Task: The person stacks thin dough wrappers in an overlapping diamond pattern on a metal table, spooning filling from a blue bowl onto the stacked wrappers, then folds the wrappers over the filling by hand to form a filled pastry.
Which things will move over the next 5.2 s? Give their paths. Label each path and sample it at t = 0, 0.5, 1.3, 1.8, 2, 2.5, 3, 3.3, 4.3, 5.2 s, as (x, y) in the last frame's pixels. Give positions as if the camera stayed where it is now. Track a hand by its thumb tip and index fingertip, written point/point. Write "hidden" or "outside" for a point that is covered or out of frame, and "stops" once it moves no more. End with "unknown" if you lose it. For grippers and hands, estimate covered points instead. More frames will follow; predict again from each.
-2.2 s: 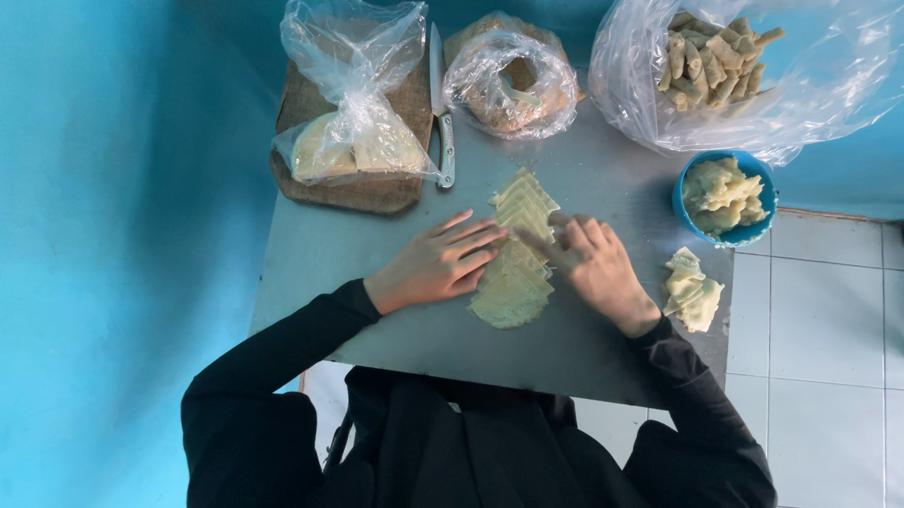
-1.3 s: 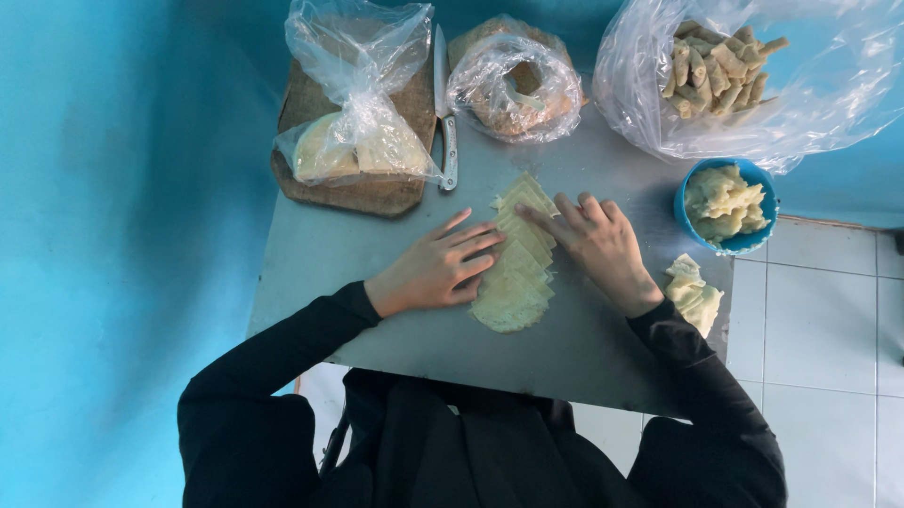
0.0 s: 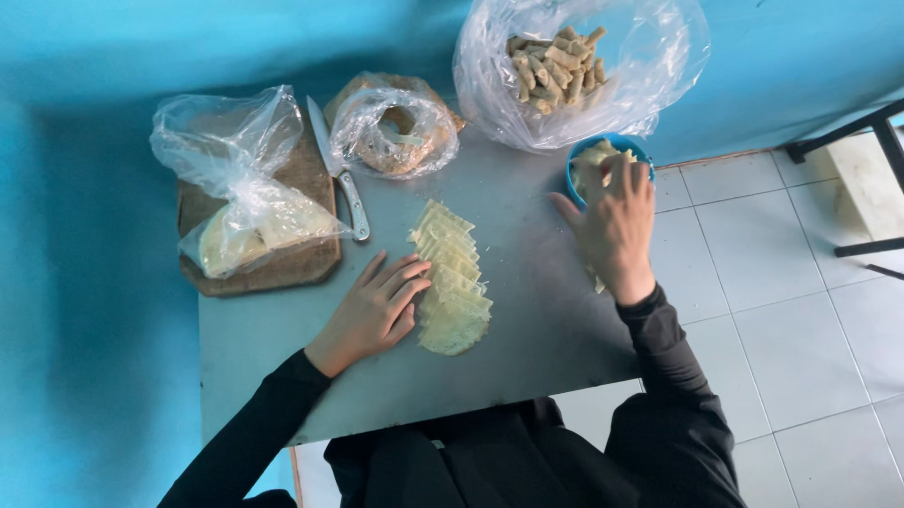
left hand: (411, 308)/(424, 285) (409, 307)/(427, 281) (412, 308)/(429, 282) (414, 308)/(429, 284) (412, 301)/(430, 271) (411, 291)/(424, 250) (409, 297)/(424, 254) (412, 298)/(424, 257) (413, 306)/(432, 273) (442, 363)/(453, 344)
right hand: (554, 200)/(580, 165) (593, 222)/(619, 193) (597, 220)/(595, 206) (581, 224)/(573, 196) (530, 249)/(480, 218) (485, 233)/(431, 208) (487, 223)/(434, 189) (495, 234)/(446, 202) (503, 221)/(436, 199) (515, 292)/(459, 313)

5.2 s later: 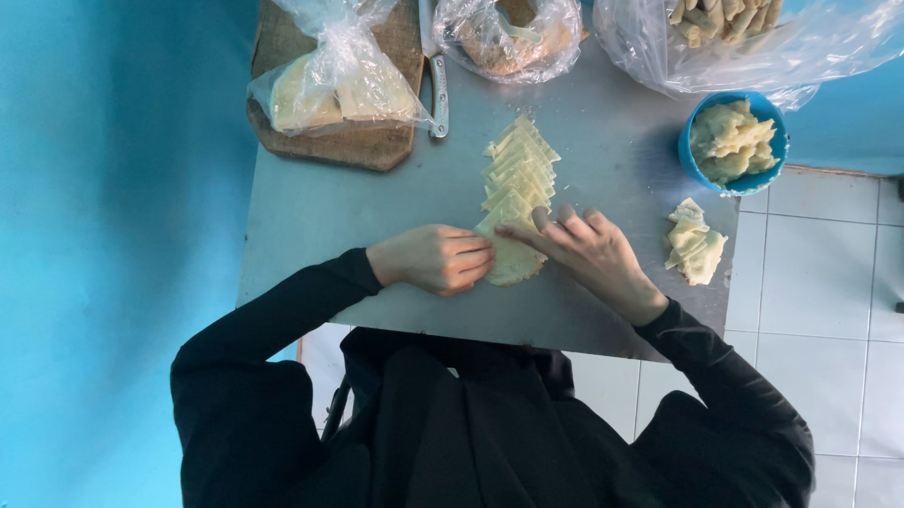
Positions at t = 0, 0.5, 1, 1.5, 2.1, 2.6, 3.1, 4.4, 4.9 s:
left hand: (471, 274)/(488, 258) (469, 278)/(486, 259) (464, 240)/(491, 213) (462, 233)/(490, 210) (451, 230)/(485, 211) (452, 219)/(483, 206) stops
right hand: (567, 226)/(504, 230) (575, 216)/(506, 207) (578, 198)/(511, 181) (599, 151)/(522, 135) (585, 125)/(533, 83) (672, 182)/(750, 142) (647, 189)/(708, 148) (629, 200)/(701, 166) (694, 174)/(731, 136)

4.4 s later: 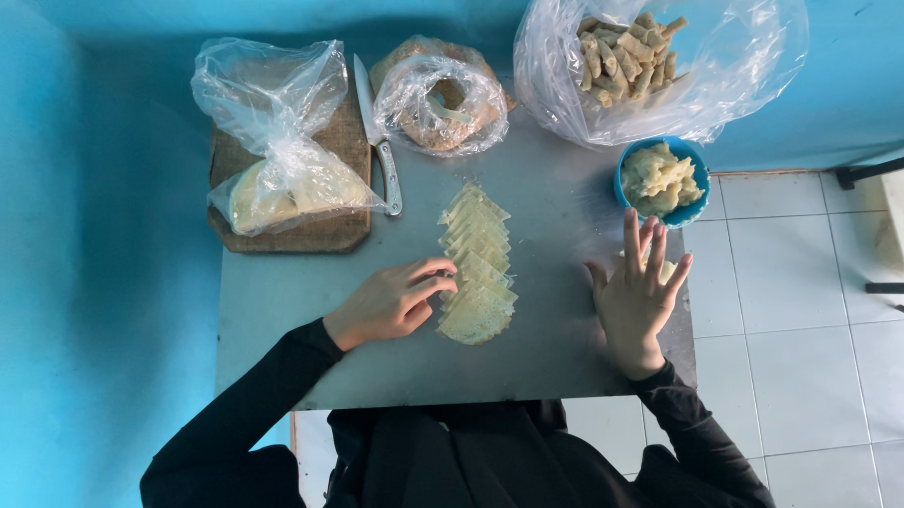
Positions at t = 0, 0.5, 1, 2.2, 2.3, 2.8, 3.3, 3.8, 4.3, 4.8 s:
pale green plastic spoon: hidden hidden hidden hidden hidden (412, 93) (427, 79) (459, 101) (518, 300) (518, 333)
thin pale yellow dough wrapper: (476, 312) (476, 312) (476, 312) (476, 312) (476, 312) (476, 312) (476, 312) (476, 312) (476, 312) (500, 325)
left hand: (425, 303)/(448, 290) (426, 304)/(447, 289) (424, 298)/(448, 282) (413, 294)/(429, 283) (412, 294)/(427, 283) (411, 294)/(425, 286) (411, 298)/(424, 290) (423, 341)/(432, 312) (452, 353)/(459, 340) (471, 360)/(469, 354)
right hand: (589, 257)/(646, 222) (638, 236)/(665, 196) (614, 247)/(605, 217) (442, 93)/(430, 78) (433, 87)/(427, 79) (421, 89)/(425, 80) (459, 70)/(448, 72) (513, 96)/(497, 99) (572, 281)/(552, 284) (565, 325)/(553, 322)

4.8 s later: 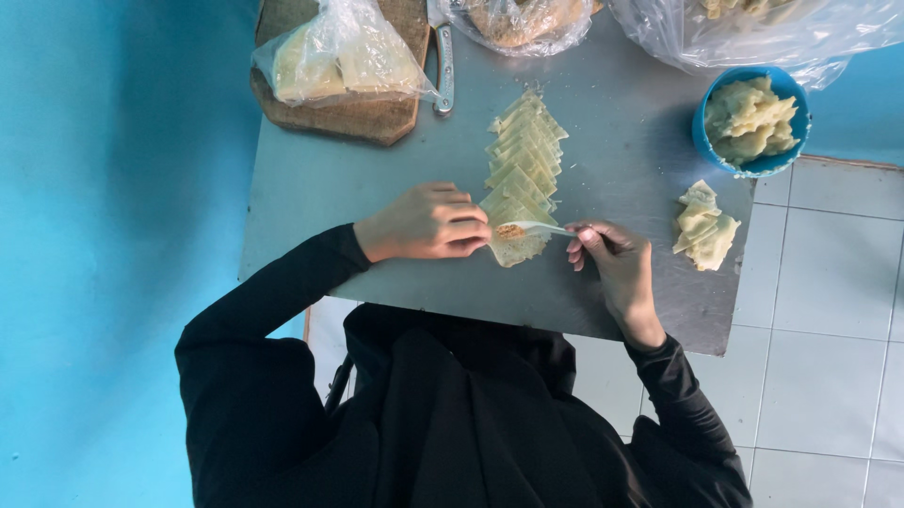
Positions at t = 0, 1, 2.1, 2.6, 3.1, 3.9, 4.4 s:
pale green plastic spoon: (533, 227) (527, 228) (524, 224) (527, 212) (538, 5) outside outside
left hand: (480, 244)/(479, 237) (479, 236)/(482, 230) (475, 236)/(480, 232) (474, 233)/(481, 225) (470, 236)/(477, 224) (472, 232)/(480, 220) (473, 235)/(495, 221)
right hand: (582, 231)/(571, 228) (579, 246)/(570, 238) (578, 240)/(571, 233) (586, 218)/(574, 215) (616, 35)/(593, 30) (542, 77)/(523, 76) (538, 240)/(535, 224)

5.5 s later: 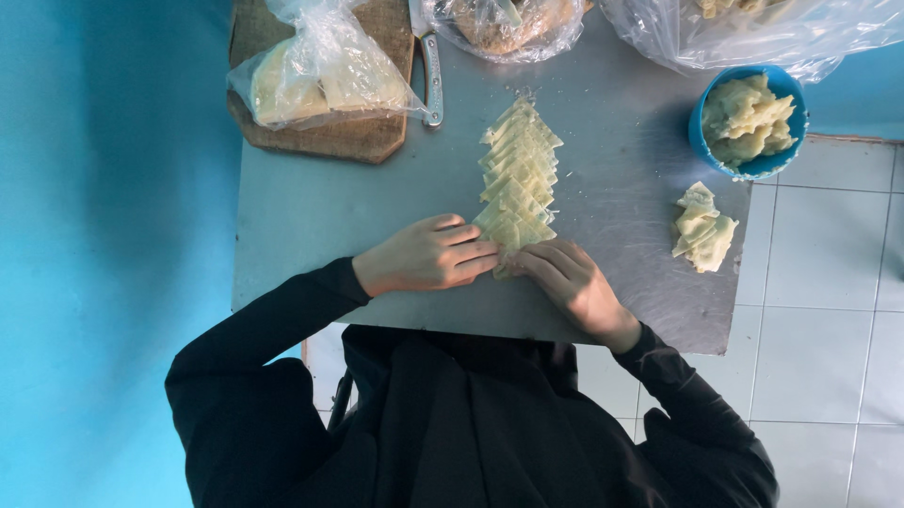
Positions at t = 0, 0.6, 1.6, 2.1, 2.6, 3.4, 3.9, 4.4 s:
left hand: (471, 273)/(495, 255) (476, 271)/(502, 253) (504, 270)/(495, 259) (499, 262)/(501, 252) (500, 266)/(495, 253) (501, 262)/(492, 250) (499, 249)/(490, 234) (498, 253)/(499, 238)
right hand: (528, 277)/(517, 255) (539, 280)/(520, 254) (532, 264)/(535, 246) (538, 264)/(535, 251) (542, 268)/(534, 251) (530, 260)/(528, 247) (528, 246)/(526, 234) (527, 255)/(530, 239)

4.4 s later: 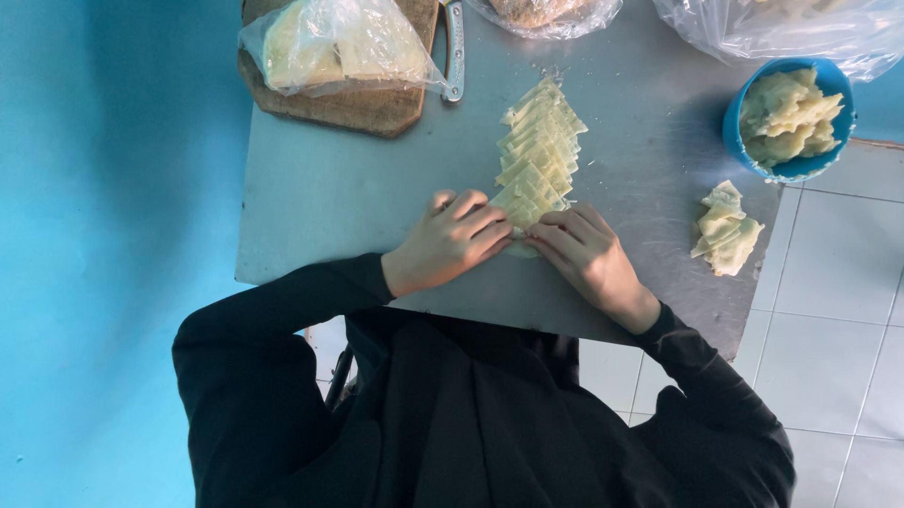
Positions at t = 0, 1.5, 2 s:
thin pale yellow dough wrapper: (518, 230) (520, 218) (520, 209)
left hand: (503, 242)/(506, 226) (510, 230)/(501, 217) (511, 220)/(507, 205)
right hand: (532, 246)/(537, 230) (534, 233)/(531, 218) (537, 216)/(538, 195)

